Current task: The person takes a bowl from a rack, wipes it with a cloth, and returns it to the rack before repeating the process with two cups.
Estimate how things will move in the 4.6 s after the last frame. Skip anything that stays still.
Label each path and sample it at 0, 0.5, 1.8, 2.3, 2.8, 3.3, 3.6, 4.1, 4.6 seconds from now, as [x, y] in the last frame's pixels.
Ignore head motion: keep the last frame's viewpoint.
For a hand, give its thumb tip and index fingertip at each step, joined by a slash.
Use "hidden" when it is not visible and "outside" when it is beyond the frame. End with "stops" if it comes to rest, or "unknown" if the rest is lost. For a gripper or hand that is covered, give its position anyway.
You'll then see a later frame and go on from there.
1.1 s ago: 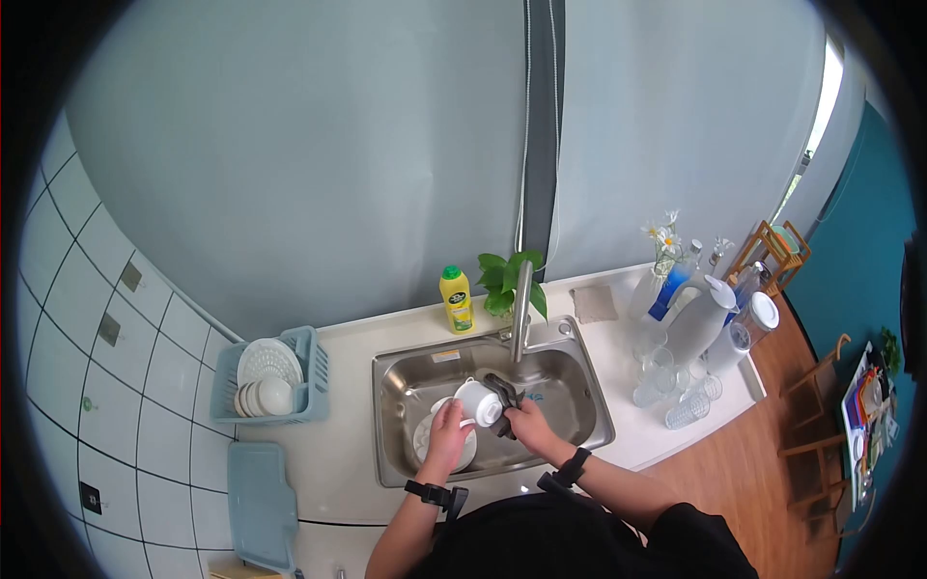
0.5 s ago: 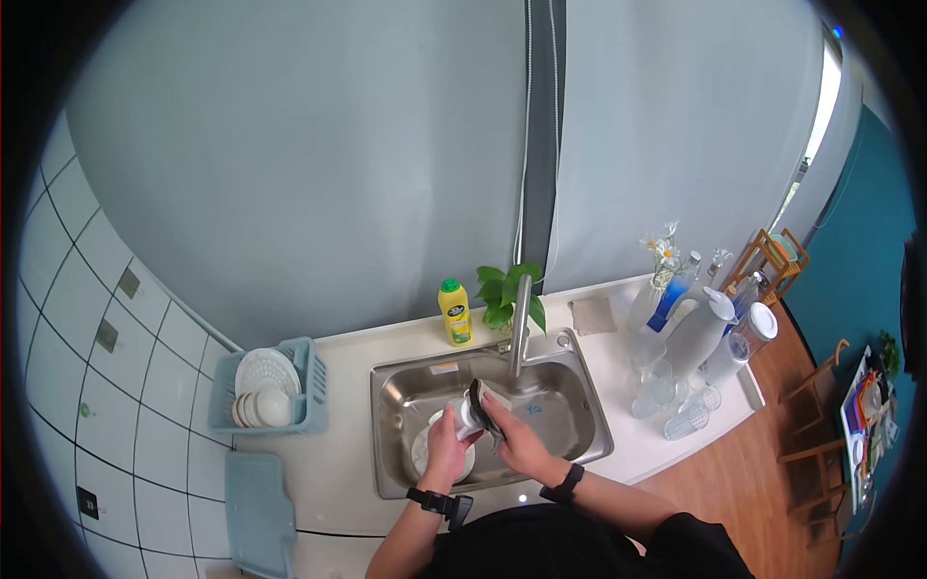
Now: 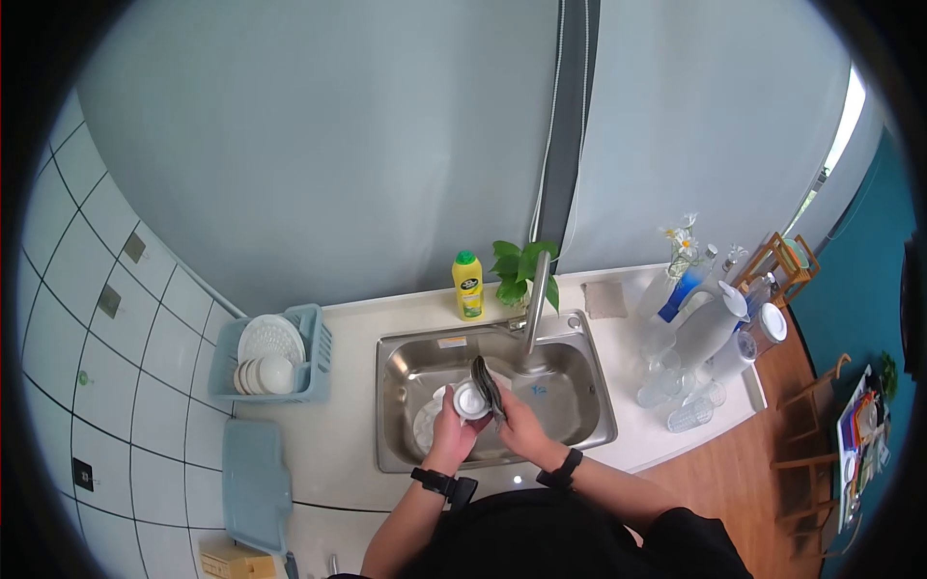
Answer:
white cup with handle: [471, 400] [467, 402] [483, 394] [488, 398] [488, 410] [497, 396] [493, 396] [497, 399] [494, 391]
gray cleaning cloth: [487, 386] [487, 392] [515, 413] [522, 404] [500, 401] [528, 402] [528, 400] [527, 393] [518, 402]
left hand: [448, 389]/[472, 384] [445, 386]/[469, 383] [463, 393]/[478, 389] [476, 395]/[486, 399] [484, 405]/[491, 399] [478, 397]/[478, 381] [475, 397]/[477, 399] [500, 408]/[482, 419] [498, 415]/[480, 415]
right hand: [506, 411]/[489, 377] [500, 414]/[487, 381] [506, 410]/[497, 398] [516, 409]/[510, 397] [519, 417]/[496, 389] [518, 403]/[510, 399] [518, 404]/[510, 396] [525, 407]/[514, 390] [529, 415]/[506, 400]

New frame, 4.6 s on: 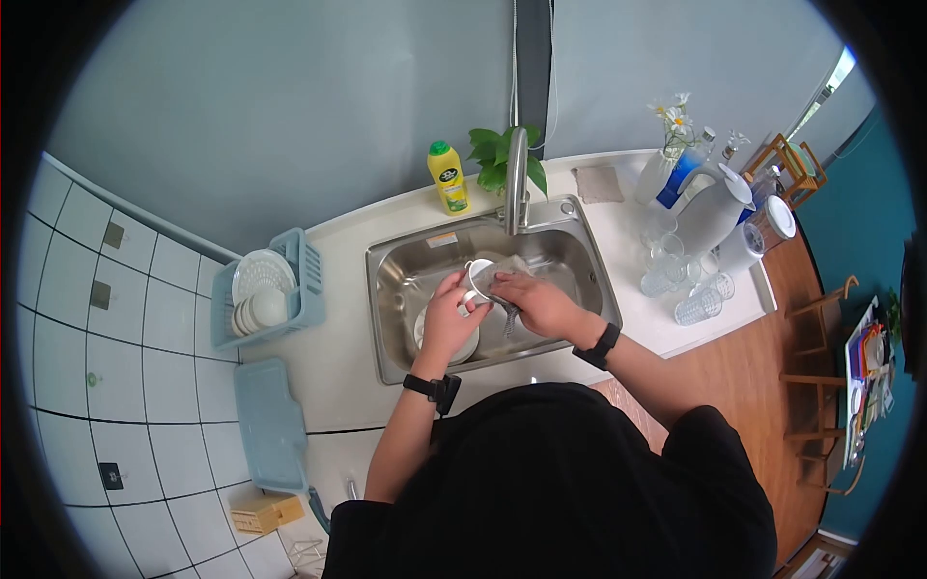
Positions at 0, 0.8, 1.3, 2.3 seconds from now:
white cup with handle: [481, 281] [487, 308] [517, 307] [484, 333]
gray cleaning cloth: [500, 285] [525, 302] [580, 273] [605, 242]
left hand: [488, 306]/[469, 308] [485, 333]/[477, 329] [517, 325]/[498, 328] [475, 335]/[468, 333]
right hand: [522, 304]/[494, 289] [527, 288]/[517, 282] [582, 278]/[574, 274] [502, 350]/[488, 313]

